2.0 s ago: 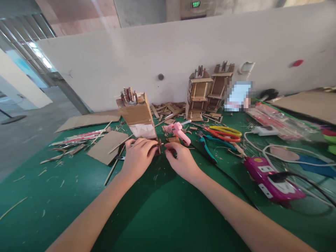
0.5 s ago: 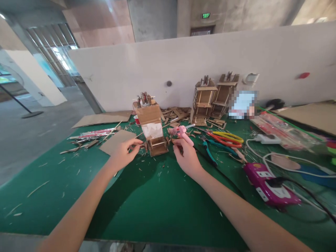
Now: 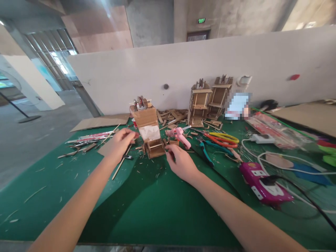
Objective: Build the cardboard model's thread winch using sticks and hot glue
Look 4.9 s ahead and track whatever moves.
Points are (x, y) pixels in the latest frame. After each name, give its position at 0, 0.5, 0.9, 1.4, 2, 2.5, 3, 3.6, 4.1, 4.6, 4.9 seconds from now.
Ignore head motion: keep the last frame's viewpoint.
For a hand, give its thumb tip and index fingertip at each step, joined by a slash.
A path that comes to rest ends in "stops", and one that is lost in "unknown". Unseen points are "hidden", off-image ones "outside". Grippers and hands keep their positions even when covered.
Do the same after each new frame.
thin red thread: hidden (127, 108) (130, 93) (121, 109) (125, 94) (144, 165) (144, 159) (142, 161) (162, 158) (160, 160) (164, 161)
left hand: (138, 133)/(136, 135) (125, 112)/(124, 119) (122, 88)/(124, 94) (118, 74)/(119, 73) (119, 96)/(120, 95) (130, 102)/(130, 104) (140, 98)/(140, 105) (133, 131)/(131, 124) (147, 152)/(149, 146) (162, 159)/(164, 160) (162, 160)/(163, 164)
right hand: (169, 154)/(165, 150) (168, 155)/(164, 151) (146, 151)/(145, 143) (123, 157)/(129, 162) (191, 161)/(186, 166) (165, 189)/(163, 195) (154, 203)/(152, 203) (155, 198)/(160, 197) (164, 168)/(159, 167) (165, 164)/(160, 162) (168, 168)/(167, 160)

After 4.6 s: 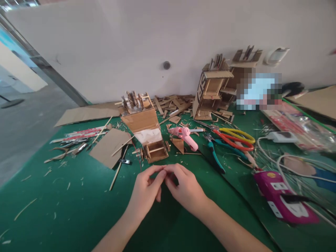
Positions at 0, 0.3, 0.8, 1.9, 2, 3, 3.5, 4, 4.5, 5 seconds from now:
thin red thread: (163, 170) (169, 172) (170, 163) (170, 157) (170, 157) (170, 157) (169, 159) (167, 161) (161, 159) (159, 158)
pink hot glue gun: (184, 135) (184, 135) (183, 133) (201, 157) (201, 157) (201, 157) (212, 146) (186, 131) (185, 131) (187, 133)
left hand: (167, 171)/(168, 168) (166, 172)/(167, 174) (171, 162)/(172, 166) (170, 160)/(169, 167) (170, 160)/(169, 167) (170, 160)/(168, 167) (168, 160)/(167, 166) (166, 162)/(166, 167) (162, 163)/(162, 164) (158, 159)/(159, 162)
right hand: (170, 175)/(163, 174) (174, 181)/(172, 172) (181, 136)/(185, 140) (200, 163)/(209, 183) (200, 164)/(208, 183) (201, 164)/(199, 173) (208, 151)/(203, 154) (186, 136)/(185, 136) (190, 141)/(192, 133) (161, 161)/(162, 164)

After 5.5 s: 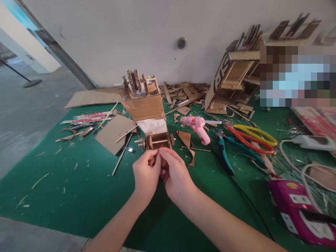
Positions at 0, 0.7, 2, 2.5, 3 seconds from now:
thin red thread: (159, 150) (161, 151) (153, 165) stops
left hand: (160, 154)/(161, 156) (161, 158)/(160, 152) (152, 135)/(143, 125) (151, 136)/(143, 126) unknown

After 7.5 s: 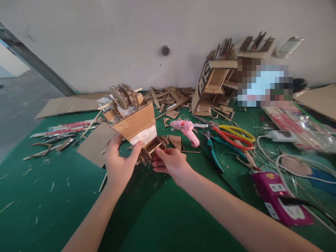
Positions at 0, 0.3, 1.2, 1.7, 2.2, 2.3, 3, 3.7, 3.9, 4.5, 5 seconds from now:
thin red thread: (146, 172) (130, 181) (130, 181) (130, 181) (130, 181) (130, 181) (130, 181) (131, 178) (129, 177) (118, 179) hidden
left hand: (138, 144)/(129, 134) (137, 141)/(131, 135) (129, 160)/(128, 158) (129, 161)/(130, 159) (130, 162)/(131, 160) (130, 162)/(131, 161) (131, 163)/(133, 164) (122, 147)/(117, 135) (124, 139)/(123, 137) (100, 117)/(102, 121) (57, 68)/(79, 54)
right hand: (154, 147)/(157, 154) (169, 155)/(168, 155) (175, 146)/(172, 141) (168, 157)/(163, 148) (160, 161)/(153, 150) (160, 162)/(152, 150) (166, 157)/(162, 142) (167, 155)/(163, 137) (160, 161)/(150, 144) (144, 156)/(130, 139) (131, 166)/(120, 143)

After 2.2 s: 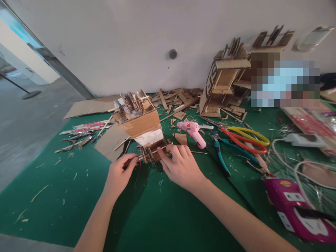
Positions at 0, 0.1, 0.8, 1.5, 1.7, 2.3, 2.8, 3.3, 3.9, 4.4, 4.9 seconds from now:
thin red thread: (137, 177) (137, 177) (137, 177) (138, 173) (136, 173) (126, 172) (90, 64) (125, 146) (143, 156) (143, 160) (142, 157)
left hand: (138, 159)/(139, 158) (138, 159)/(139, 158) (139, 161)/(141, 162) (131, 145)/(127, 134) (133, 138)/(132, 136) (113, 118)/(114, 121) (83, 83)/(97, 71) unknown
right hand: (165, 160)/(158, 149) (165, 161)/(158, 150) (171, 156)/(167, 142) (172, 154)/(168, 138) (165, 159)/(155, 144) (149, 153)/(137, 138) (137, 161)/(128, 141) (133, 173)/(126, 178) (151, 178)/(141, 179) (150, 176)/(142, 177) (148, 183)/(141, 182)

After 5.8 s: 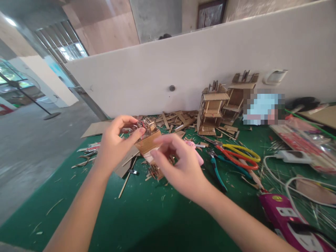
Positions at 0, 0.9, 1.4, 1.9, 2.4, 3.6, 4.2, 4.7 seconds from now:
cardboard winch model with white patch: (149, 147) (154, 150) (154, 150) (152, 150) (152, 150) (156, 143) stops
thin red thread: (149, 143) (170, 142) (168, 138) (169, 139) (168, 143) (155, 163) (154, 163) (150, 169)
left hand: (144, 130)/(138, 124) (145, 133)/(141, 126) (147, 135)/(139, 128) (146, 135)/(143, 127) (145, 136)/(137, 123) (152, 137)/(145, 120) (153, 137)/(143, 119) (153, 138)/(143, 121)
right hand: (155, 154)/(155, 147) (182, 151)/(176, 152) (179, 147)/(175, 148) (178, 149)/(175, 149) (183, 154)/(179, 154) (161, 168)/(160, 167) (161, 167)/(159, 167) (154, 174)/(154, 177)

